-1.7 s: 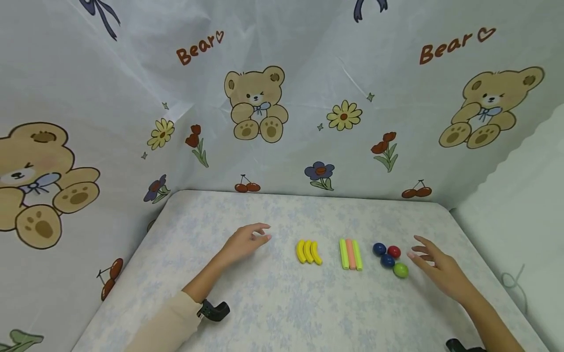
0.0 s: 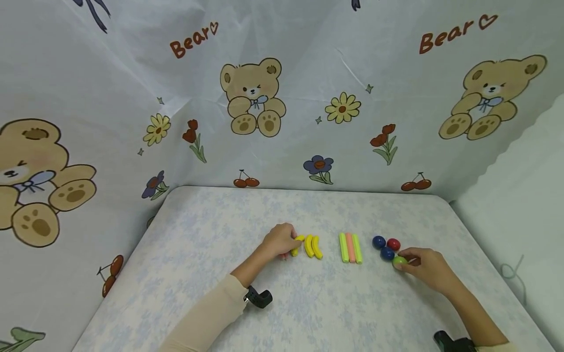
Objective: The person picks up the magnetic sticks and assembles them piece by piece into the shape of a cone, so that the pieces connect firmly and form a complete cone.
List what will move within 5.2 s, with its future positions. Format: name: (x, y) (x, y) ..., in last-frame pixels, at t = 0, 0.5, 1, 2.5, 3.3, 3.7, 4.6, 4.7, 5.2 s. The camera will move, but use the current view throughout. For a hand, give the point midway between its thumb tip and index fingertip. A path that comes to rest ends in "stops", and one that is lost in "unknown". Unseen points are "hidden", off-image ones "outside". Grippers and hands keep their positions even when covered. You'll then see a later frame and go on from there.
curved yellow magnetic stick: (297, 245) (291, 245) (284, 255) (285, 266) (290, 272) (292, 275) (291, 279) (290, 282) (287, 286)
green magnetic ball: (400, 263) (402, 262) (392, 263) (324, 259) (309, 258) (309, 258) (307, 264) (307, 266) (304, 273)
left hand: (302, 244) (295, 241) (291, 250) (293, 261) (300, 267) (303, 270) (303, 273) (303, 275) (302, 278)
right hand: (402, 264) (405, 263) (396, 265) (326, 261) (314, 258) (313, 258) (312, 264) (311, 267) (306, 274)

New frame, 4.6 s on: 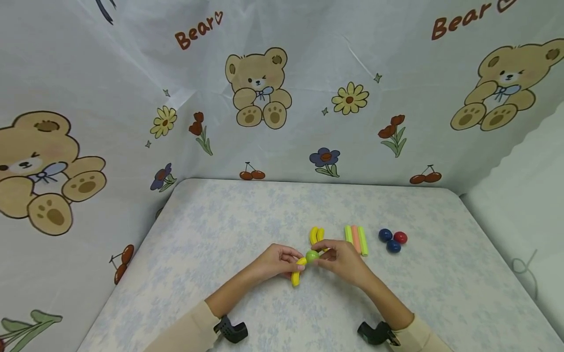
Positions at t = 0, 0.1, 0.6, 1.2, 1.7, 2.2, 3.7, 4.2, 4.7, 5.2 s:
curved yellow magnetic stick: (296, 272) (295, 274) (292, 278) (292, 284) stops
curved yellow magnetic stick: (320, 236) (320, 236) (320, 236) (320, 236) (320, 236) (320, 236) (324, 232) (326, 245) (322, 262) (322, 265)
green magnetic ball: (312, 257) (312, 259) (309, 266) (303, 265) stops
right hand: (317, 257) (316, 260) (311, 267) (311, 268) (320, 258) (330, 237) (329, 235) (332, 250) (328, 266) (328, 267)

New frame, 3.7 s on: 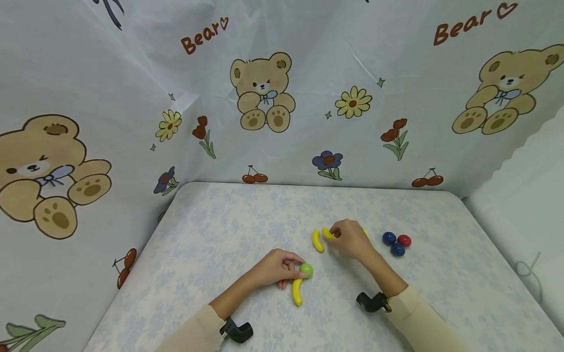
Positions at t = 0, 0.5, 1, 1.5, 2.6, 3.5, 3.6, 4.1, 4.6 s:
curved yellow magnetic stick: (296, 290) (296, 290) (296, 291) (296, 289) (297, 289) (297, 288) (296, 288) (298, 291) (305, 299)
curved yellow magnetic stick: (330, 235) (332, 247) (328, 265) (328, 267) (329, 267) (325, 269) stops
right hand: (333, 238) (336, 253) (333, 269) (332, 270) (331, 269) (327, 270) (327, 270) (331, 270) (332, 271)

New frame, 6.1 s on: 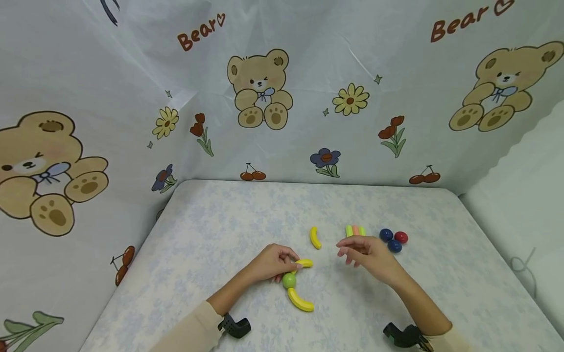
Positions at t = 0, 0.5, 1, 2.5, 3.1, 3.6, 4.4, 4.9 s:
dark blue magnetic ball: (395, 245) (395, 245) (395, 245) (390, 250) (386, 255) (365, 254) (330, 261) (320, 259)
right hand: (344, 250) (384, 244) (407, 244) (395, 253) (390, 259) (369, 257) (334, 264) (324, 262)

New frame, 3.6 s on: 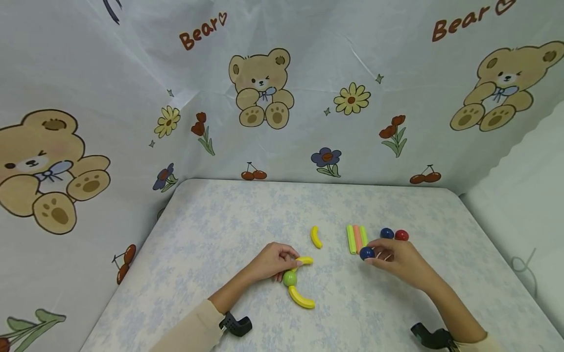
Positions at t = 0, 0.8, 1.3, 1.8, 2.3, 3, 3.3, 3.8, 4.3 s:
curved yellow magnetic stick: (300, 261) (300, 259) (300, 258) (301, 259) (298, 262) (294, 265) (289, 269) stops
dark blue magnetic ball: (367, 253) (332, 260) (321, 258) (319, 258) (315, 259) (310, 256) (305, 258) stops
right hand: (370, 257) (335, 263) (325, 261) (323, 262) (320, 262) (316, 258) (315, 257) (324, 238) (319, 240)

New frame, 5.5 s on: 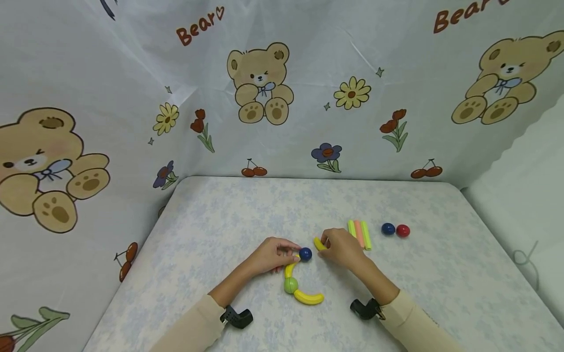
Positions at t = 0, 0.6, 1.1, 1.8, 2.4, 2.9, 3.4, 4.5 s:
curved yellow magnetic stick: (308, 298) (308, 299) (309, 299) (308, 298) (312, 301) (312, 301) (317, 298) (322, 294)
green magnetic ball: (291, 286) (291, 285) (291, 285) (291, 285) (292, 290) (292, 291) (297, 291) (302, 294)

